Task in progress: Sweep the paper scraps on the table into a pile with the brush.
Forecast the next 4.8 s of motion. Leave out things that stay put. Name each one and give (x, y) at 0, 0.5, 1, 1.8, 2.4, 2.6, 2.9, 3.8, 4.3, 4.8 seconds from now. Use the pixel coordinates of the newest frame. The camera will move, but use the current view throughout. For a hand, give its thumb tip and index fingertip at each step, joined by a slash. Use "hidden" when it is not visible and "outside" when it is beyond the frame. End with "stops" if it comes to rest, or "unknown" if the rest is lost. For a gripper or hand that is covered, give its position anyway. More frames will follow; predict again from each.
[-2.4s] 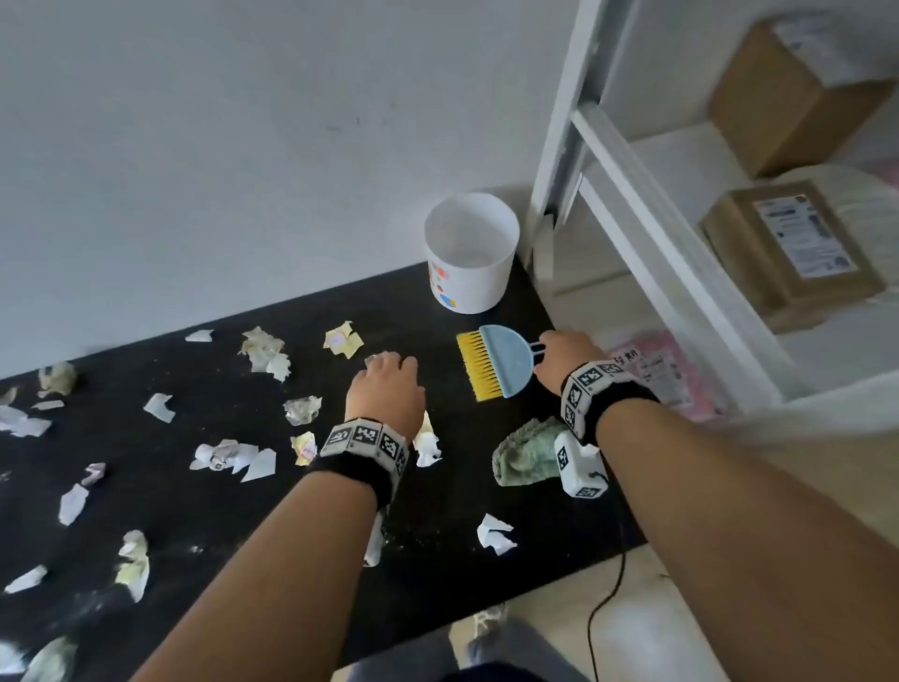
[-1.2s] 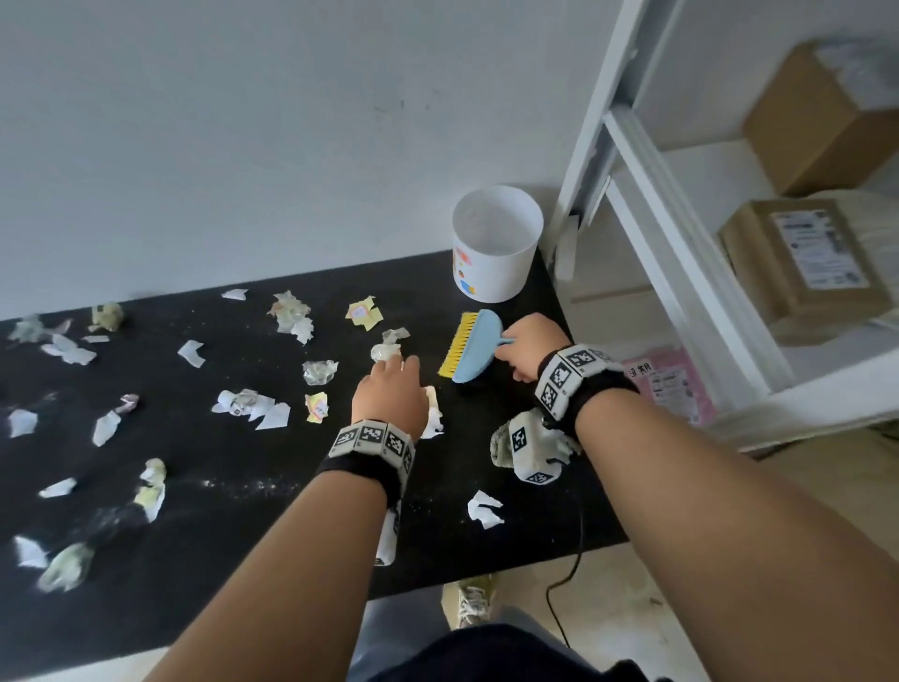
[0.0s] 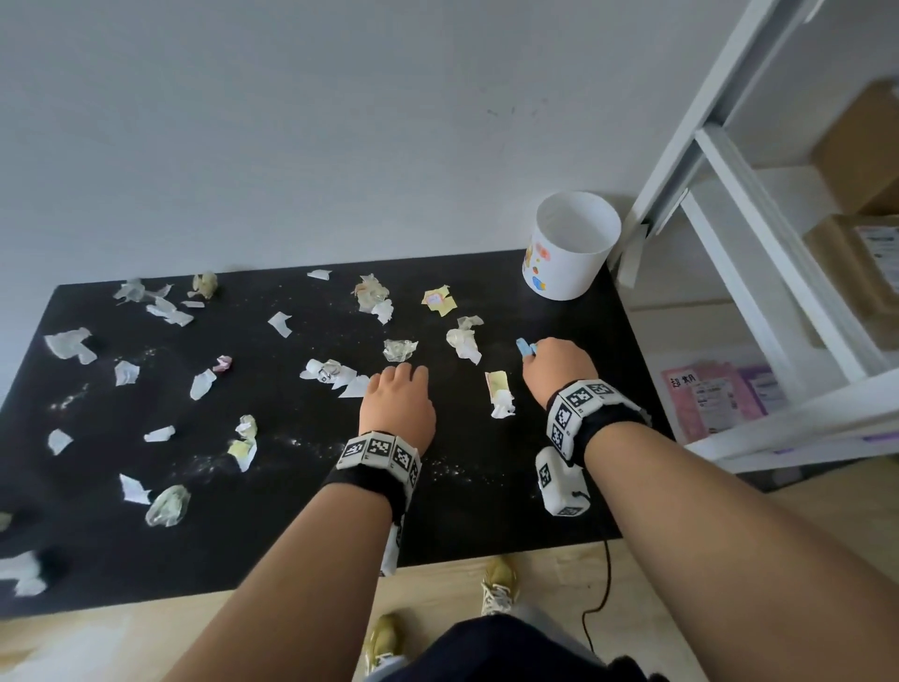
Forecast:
blue hand brush with yellow bristles: (525, 349) (495, 388) (619, 478) (443, 435) (461, 420) (470, 364) (485, 308) (444, 275) (392, 262) (341, 327)
bunch of paper scraps: (365, 359) (365, 359) (365, 359) (383, 380) (369, 380) (369, 380) (369, 380) (369, 380) (369, 380) (333, 374)
left hand: (427, 390)/(423, 361) (398, 411)/(403, 377) (463, 463)/(476, 433) (341, 455)/(351, 422) (360, 419)/(368, 388) (370, 398)/(377, 373) (368, 377)/(372, 354) (336, 373)/(338, 352) (326, 357)/(321, 335) (295, 394)/(291, 372)
right hand: (533, 353)/(540, 366) (515, 375)/(513, 402) (635, 491)/(638, 503) (450, 427)/(454, 441) (471, 391)/(475, 412) (487, 345)/(488, 361) (491, 304)/(502, 323) (446, 276)/(456, 285) (397, 260)/(408, 270) (351, 324)/(350, 327)

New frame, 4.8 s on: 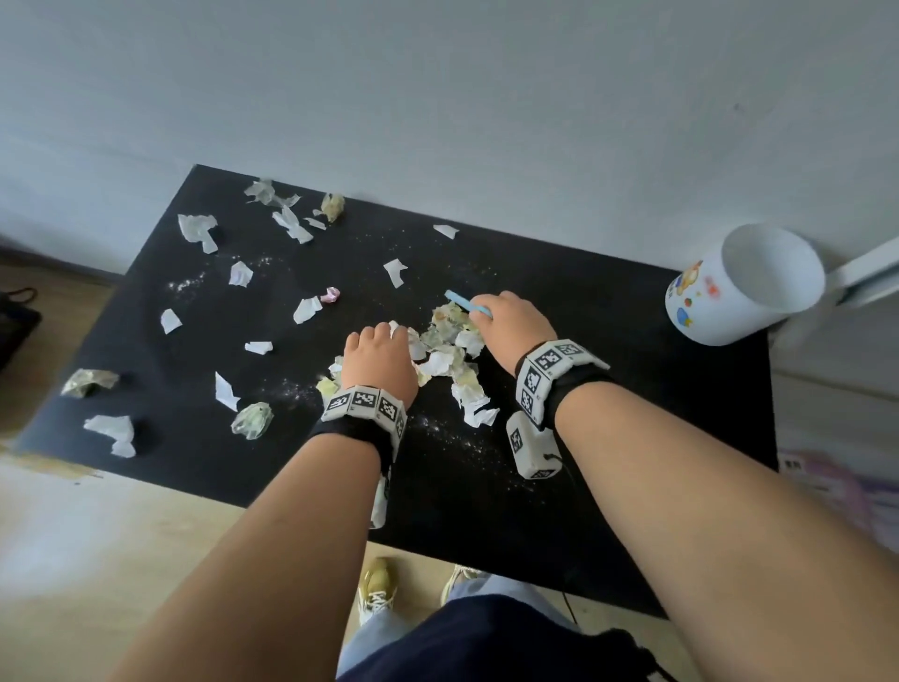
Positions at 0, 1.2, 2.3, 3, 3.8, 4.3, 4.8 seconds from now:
blue hand brush with yellow bristles: (465, 302) (513, 435) (158, 467) (52, 403) (27, 388) (38, 375) (215, 348)
left hand: (400, 357)/(400, 331) (345, 429)/(357, 399) (76, 526)/(84, 480) outside outside outside (36, 385)/(54, 363)
right hand: (478, 304)/(472, 304) (519, 441)/(527, 442) (163, 433)/(179, 428) (55, 361)/(78, 366) (18, 349)/(50, 354) (41, 336)/(62, 343) (226, 316)/(242, 311)

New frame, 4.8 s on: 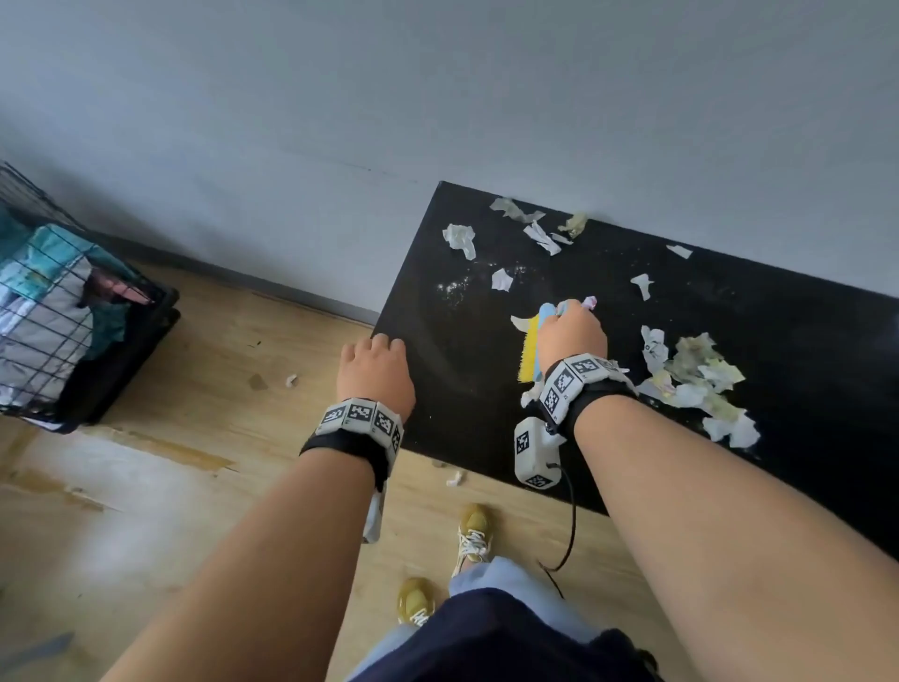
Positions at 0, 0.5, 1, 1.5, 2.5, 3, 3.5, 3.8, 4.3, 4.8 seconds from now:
blue hand brush with yellow bristles: (537, 343) (473, 276) (490, 278) (495, 216) (560, 307) (560, 210) (516, 192) (549, 226) (585, 285) (685, 231)
bunch of paper scraps: (697, 382) (697, 382) (697, 382) (697, 382) (697, 382) (697, 382) (697, 382) (697, 382) (677, 370) (608, 338)
left hand: (398, 366)/(398, 348) (411, 320)/(411, 306) (405, 299)/(405, 286) (407, 253)/(412, 244) (453, 273)/(460, 263) (467, 237)/(473, 226) (458, 214)/(461, 204) (468, 218)/(473, 206) (503, 245)/(513, 227) (570, 245)/(579, 230)
right hand: (565, 314)/(560, 311) (496, 247)/(487, 249) (515, 243)/(511, 250) (519, 183)/(513, 195) (601, 291)/(598, 299) (594, 184)/(588, 195) (544, 166)/(539, 173) (586, 197)/(584, 207) (637, 255)/(629, 264) (718, 227)/(701, 238)

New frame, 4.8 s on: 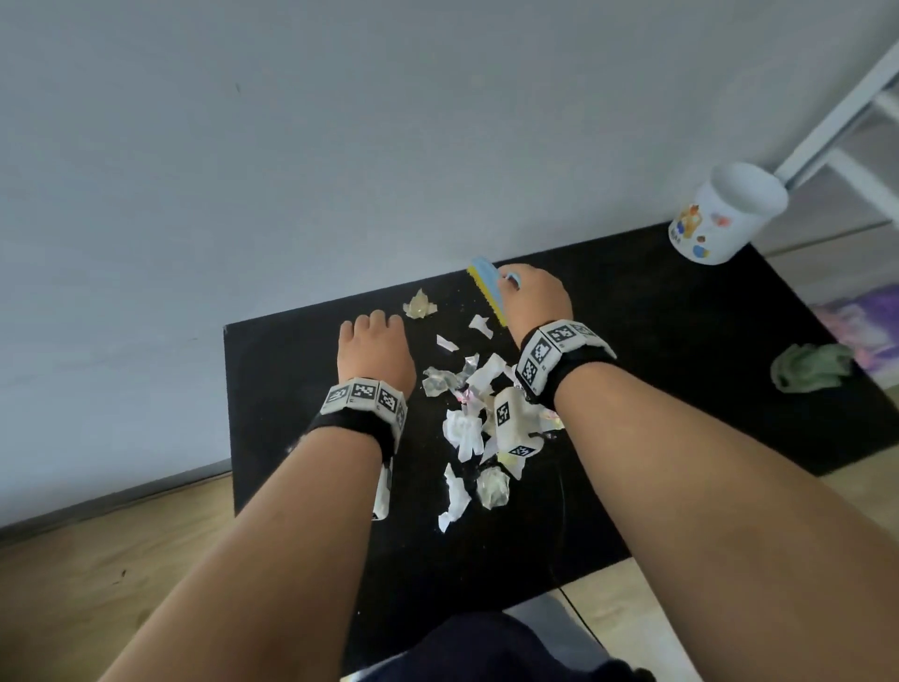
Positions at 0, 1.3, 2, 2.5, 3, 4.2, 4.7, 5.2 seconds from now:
blue hand brush with yellow bristles: (487, 285) (478, 312) (431, 313) (490, 380) (594, 326) (632, 392) (587, 430) (558, 390)
bunch of paper scraps: (480, 415) (495, 413) (479, 414) (487, 431) (537, 407) (522, 416) (489, 423) (474, 436)
left hand: (394, 348)/(394, 324) (419, 353)/(411, 339) (393, 380)/(384, 365) (436, 404)/(429, 386) (484, 400)/(477, 383) (529, 446)/(521, 419) (501, 454)/(484, 427) (458, 464)/(453, 449)
right hand: (512, 273)/(504, 284) (484, 293)/(477, 302) (449, 305)/(447, 319) (522, 367)/(503, 379) (611, 341)/(609, 341) (644, 396)/(645, 407) (599, 402)/(599, 415) (575, 386)/(575, 399)

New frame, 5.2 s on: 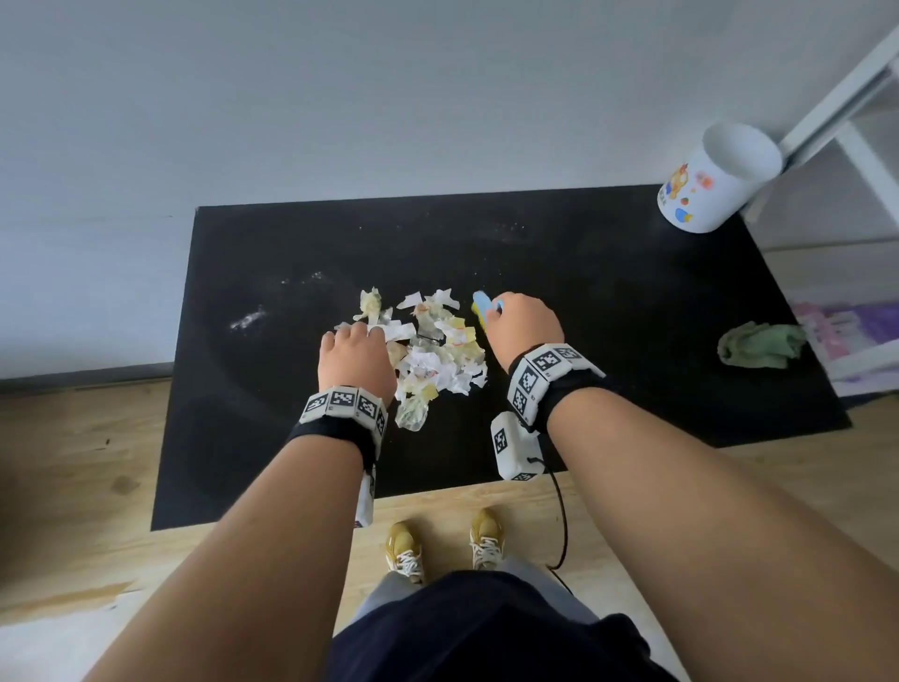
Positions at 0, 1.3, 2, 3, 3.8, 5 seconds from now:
blue hand brush with yellow bristles: (482, 307) (504, 335) (437, 314) (362, 332) (444, 325) (507, 397)
bunch of paper scraps: (428, 352) (428, 352) (428, 352) (405, 389) (424, 391) (402, 383)
left hand: (373, 356)/(375, 346) (370, 407)/(370, 395) (347, 411)/(348, 393) (306, 403)/(301, 380) (350, 395)/(352, 375) (377, 422)/(382, 401)
right hand: (497, 304)/(498, 319) (513, 344)/(520, 344) (462, 313)/(456, 305) (398, 320)/(396, 336) (469, 329)/(472, 343) (524, 383)/(523, 394)

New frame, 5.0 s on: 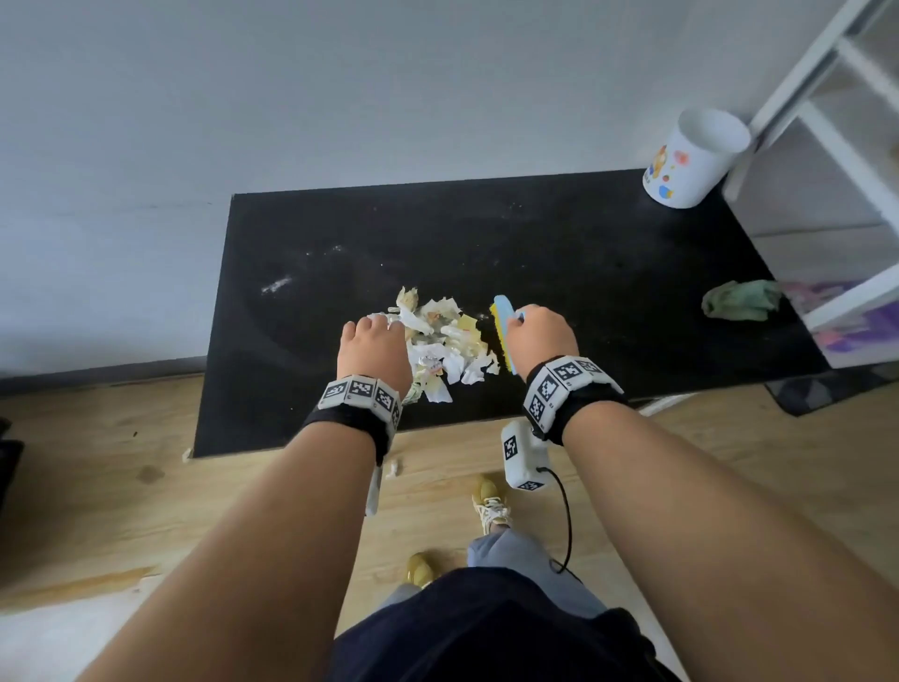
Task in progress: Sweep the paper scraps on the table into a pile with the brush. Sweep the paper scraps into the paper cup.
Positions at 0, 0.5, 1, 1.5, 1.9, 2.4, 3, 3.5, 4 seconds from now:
blue hand brush with yellow bristles: (504, 329) (593, 342) (738, 260) (792, 199) (768, 191) (766, 202) (733, 249) (633, 331) (519, 398)
white cup with cartoon print: (694, 159) (694, 159) (694, 159) (694, 159) (693, 155) (674, 185) (606, 254) (514, 367) (440, 480)
left hand: (392, 351)/(395, 337) (501, 321)/(502, 303) (638, 251)/(630, 235) (702, 162)/(686, 162) (698, 135)/(689, 156) (676, 180)/(663, 187) (611, 278)/(600, 283) (499, 398)/(514, 404) (433, 536)/(443, 547)
right hand: (519, 314)/(519, 327) (599, 323)/(603, 338) (745, 242)/(761, 258) (804, 178)/(814, 199) (785, 171)/(778, 193) (782, 182)/(779, 202) (749, 234)/(743, 249) (649, 308)/(641, 324) (537, 383)/(532, 388)

